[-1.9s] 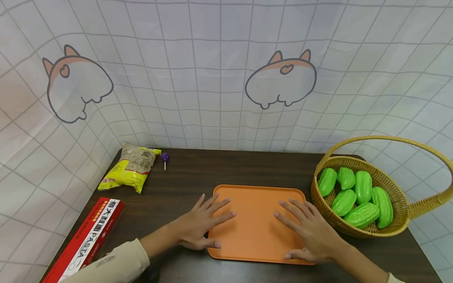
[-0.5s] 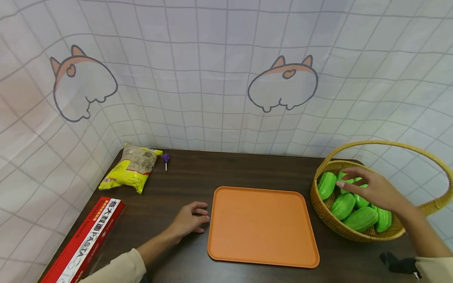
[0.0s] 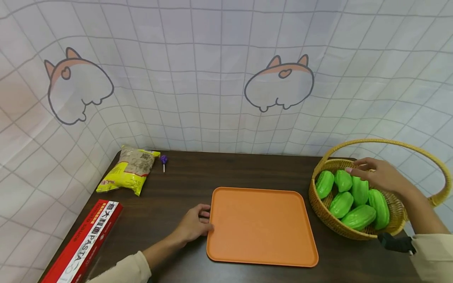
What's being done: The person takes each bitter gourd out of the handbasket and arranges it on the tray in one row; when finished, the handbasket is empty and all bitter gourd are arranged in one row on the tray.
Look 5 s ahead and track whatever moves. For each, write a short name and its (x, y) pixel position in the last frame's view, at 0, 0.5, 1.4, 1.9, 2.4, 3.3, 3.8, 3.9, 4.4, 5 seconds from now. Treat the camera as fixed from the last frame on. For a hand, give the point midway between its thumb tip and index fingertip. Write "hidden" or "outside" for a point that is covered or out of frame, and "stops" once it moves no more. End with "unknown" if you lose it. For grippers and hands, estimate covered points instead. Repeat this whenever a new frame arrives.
right hand: (345, 166) (345, 166) (338, 172) (338, 170) (342, 170) (346, 172) (348, 174) (348, 174) (345, 178) (339, 181)

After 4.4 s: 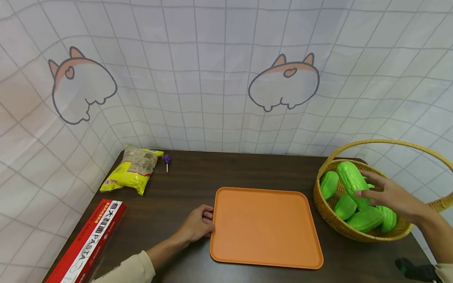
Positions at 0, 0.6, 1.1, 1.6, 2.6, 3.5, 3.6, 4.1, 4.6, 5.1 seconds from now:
green bitter gourd: (353, 183) (344, 188) (328, 195) (299, 197) (271, 199) (253, 205) (252, 205) (244, 205) (235, 204) (227, 204)
right hand: (351, 178) (345, 182) (329, 189) (298, 191) (268, 192) (252, 191) (251, 191) (243, 191) (234, 190) (228, 190)

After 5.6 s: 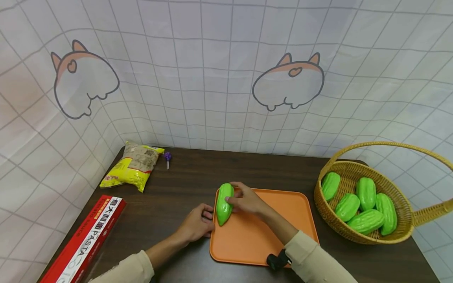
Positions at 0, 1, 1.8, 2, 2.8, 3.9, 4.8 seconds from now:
right hand: (227, 189) (233, 189) (262, 187) (274, 184) (317, 178) (337, 171) (333, 171)

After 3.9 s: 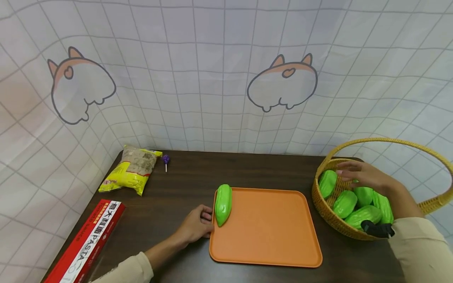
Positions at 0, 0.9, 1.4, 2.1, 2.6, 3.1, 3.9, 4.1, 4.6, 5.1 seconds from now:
green bitter gourd: (327, 183) (327, 183) (327, 183) (327, 182) (328, 182) (331, 182) (337, 183) (339, 184) (337, 192) (324, 200)
right hand: (333, 168) (330, 169) (325, 170) (325, 171) (325, 167) (328, 166) (333, 166) (335, 165) (330, 173) (317, 179)

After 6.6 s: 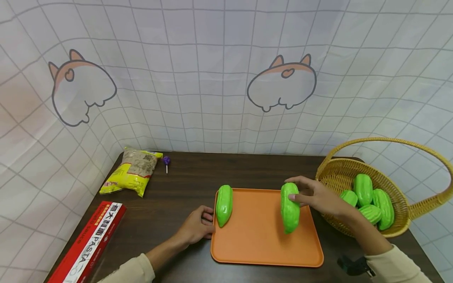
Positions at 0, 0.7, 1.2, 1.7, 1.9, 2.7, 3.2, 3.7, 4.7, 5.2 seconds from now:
green bitter gourd: (290, 207) (283, 209) (277, 208) (270, 206) (267, 206) (256, 206) (249, 205) (242, 205) stops
right hand: (285, 187) (279, 189) (274, 189) (266, 187) (263, 187) (253, 186) (247, 187) (240, 187) stops

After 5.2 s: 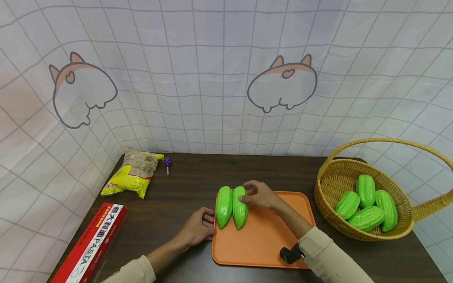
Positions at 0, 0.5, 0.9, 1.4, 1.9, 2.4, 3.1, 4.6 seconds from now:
right hand: (240, 190) (246, 188) (257, 186) (279, 182) (304, 177) (330, 175) (351, 170) (350, 175)

